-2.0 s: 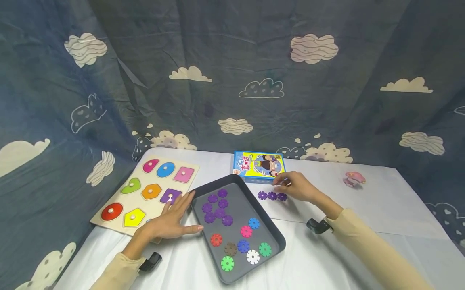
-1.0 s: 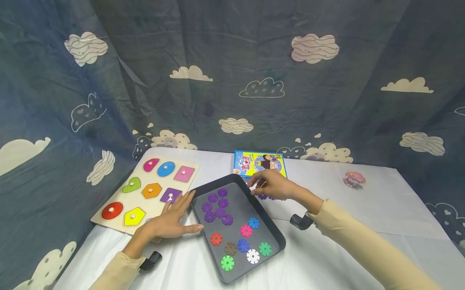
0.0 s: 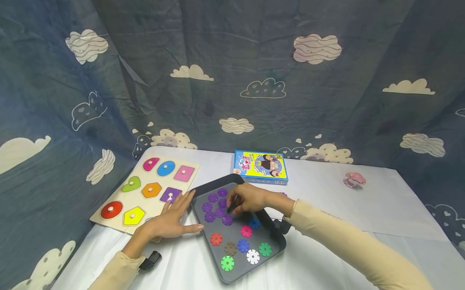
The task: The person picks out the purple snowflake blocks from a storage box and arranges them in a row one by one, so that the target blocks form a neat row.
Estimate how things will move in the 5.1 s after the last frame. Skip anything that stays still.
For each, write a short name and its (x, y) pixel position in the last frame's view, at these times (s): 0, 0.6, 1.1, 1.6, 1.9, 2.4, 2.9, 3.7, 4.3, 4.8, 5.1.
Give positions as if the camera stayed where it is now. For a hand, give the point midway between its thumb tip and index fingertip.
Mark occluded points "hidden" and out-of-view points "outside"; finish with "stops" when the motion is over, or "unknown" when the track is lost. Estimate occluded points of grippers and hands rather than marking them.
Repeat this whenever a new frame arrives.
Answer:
purple snowflake block: (227, 219) (227, 219) (227, 219) (227, 219) (228, 219) (229, 218) (231, 215) (248, 198) (275, 193) (294, 196) (295, 197)
right hand: (238, 210) (232, 216) (232, 216) (233, 217) (235, 218) (236, 219) (237, 217) (253, 201) (283, 192) (300, 194) (300, 195)

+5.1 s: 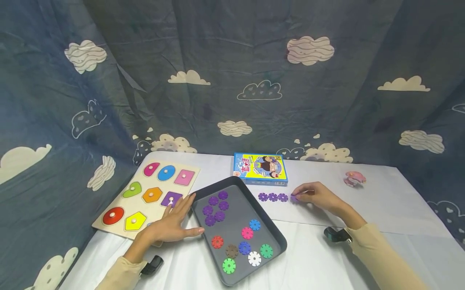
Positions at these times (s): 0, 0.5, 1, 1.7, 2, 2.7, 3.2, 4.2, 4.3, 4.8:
right hand: (300, 195) (298, 196) (299, 196) (299, 197) (299, 196) (293, 189) (282, 186) (255, 184) (252, 183) (238, 186)

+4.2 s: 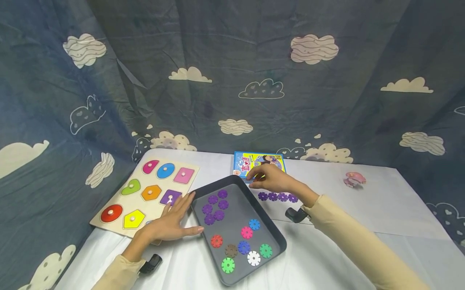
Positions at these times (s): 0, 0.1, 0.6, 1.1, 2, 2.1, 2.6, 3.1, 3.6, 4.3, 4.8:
purple snowflake block: (222, 194) (222, 194) (222, 194) (222, 194) (222, 194) (222, 195) (225, 197) (228, 196) (228, 194) (242, 186) (263, 184)
right hand: (255, 183) (252, 183) (239, 185) (230, 191) (228, 194) (228, 195) (231, 197) (234, 199) (233, 198) (246, 189) (266, 187)

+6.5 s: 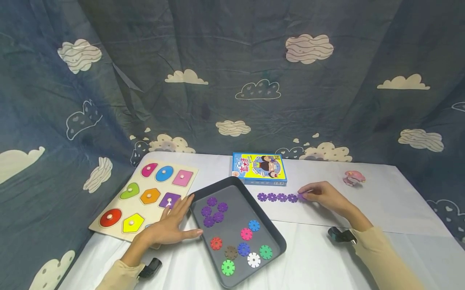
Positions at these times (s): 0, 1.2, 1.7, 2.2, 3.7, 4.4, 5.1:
right hand: (306, 194) (306, 196) (306, 197) (306, 197) (298, 187) (276, 187) (252, 190)

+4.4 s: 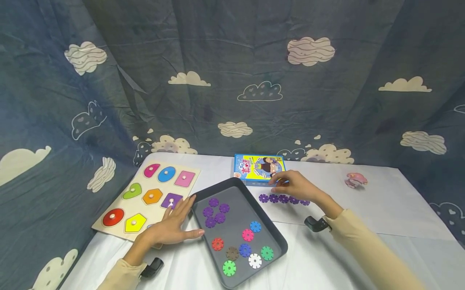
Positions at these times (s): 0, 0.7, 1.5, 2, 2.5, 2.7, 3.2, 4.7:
purple snowflake block: (225, 208) (225, 208) (225, 208) (225, 208) (223, 208) (222, 208) (222, 208) (236, 200)
right hand: (277, 188) (253, 191) (235, 197) (232, 203) (231, 206) (230, 207) (231, 208) (241, 202)

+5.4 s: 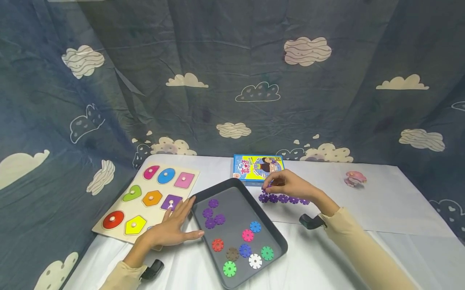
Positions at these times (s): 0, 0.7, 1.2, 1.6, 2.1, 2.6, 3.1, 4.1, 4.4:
purple snowflake block: (266, 188) (293, 191) (309, 194) (314, 197) stops
right hand: (271, 190) (298, 190) (314, 191) (320, 195) stops

